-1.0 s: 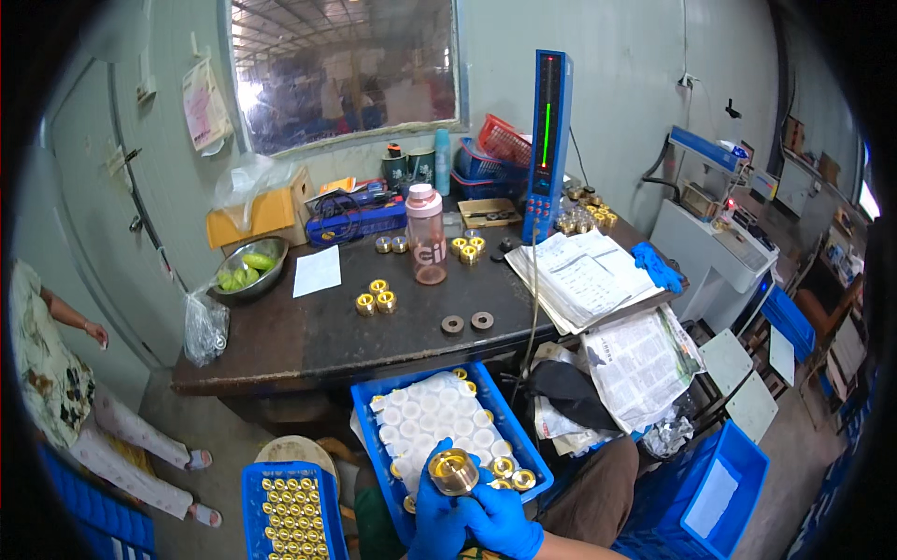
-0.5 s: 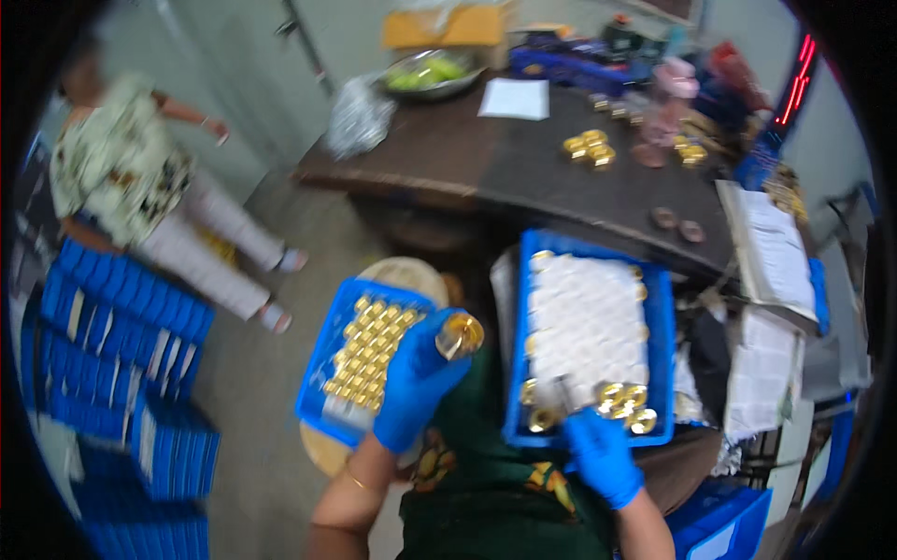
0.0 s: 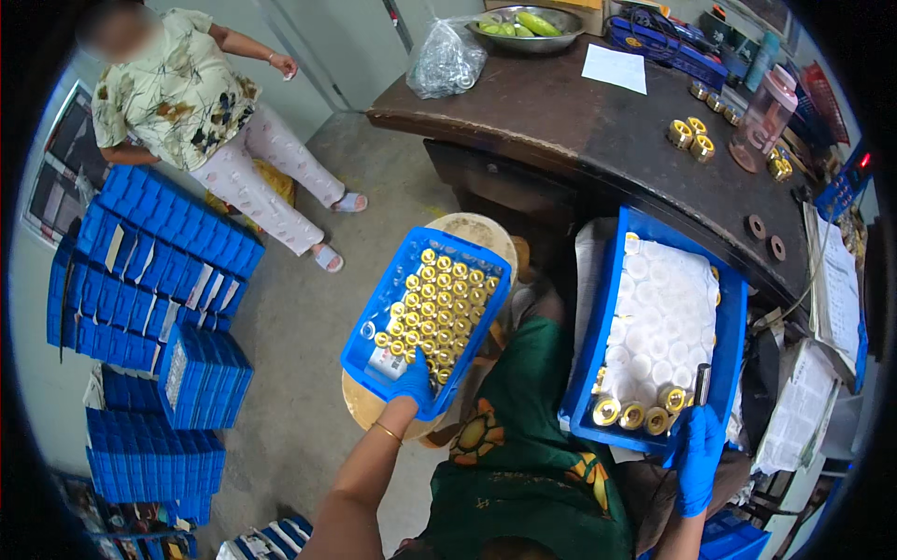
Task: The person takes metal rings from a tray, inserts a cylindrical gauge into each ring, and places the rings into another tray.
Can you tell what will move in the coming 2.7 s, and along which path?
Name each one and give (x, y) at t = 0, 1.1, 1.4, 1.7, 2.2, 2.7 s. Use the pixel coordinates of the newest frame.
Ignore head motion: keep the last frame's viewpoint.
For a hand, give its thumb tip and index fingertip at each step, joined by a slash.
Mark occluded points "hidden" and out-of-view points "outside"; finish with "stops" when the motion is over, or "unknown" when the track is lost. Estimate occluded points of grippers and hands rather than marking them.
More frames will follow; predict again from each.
brass and steel ring: hidden (673, 366) (695, 367) (702, 386) (697, 394) (678, 380)
cylindrical metal gauge: (701, 386) (654, 423) (681, 395) (669, 403) hidden hidden
left hand: (426, 358)/(425, 355) (661, 382)/(675, 313) (691, 395)/(712, 347) (696, 400)/(741, 363) (711, 415)/(714, 368) (690, 407)/(685, 351)
right hand: (694, 411)/(681, 424) (651, 452)/(646, 459) (671, 425)/(654, 435) (656, 420)/(663, 415) (663, 431)/(665, 432) (647, 420)/(656, 408)

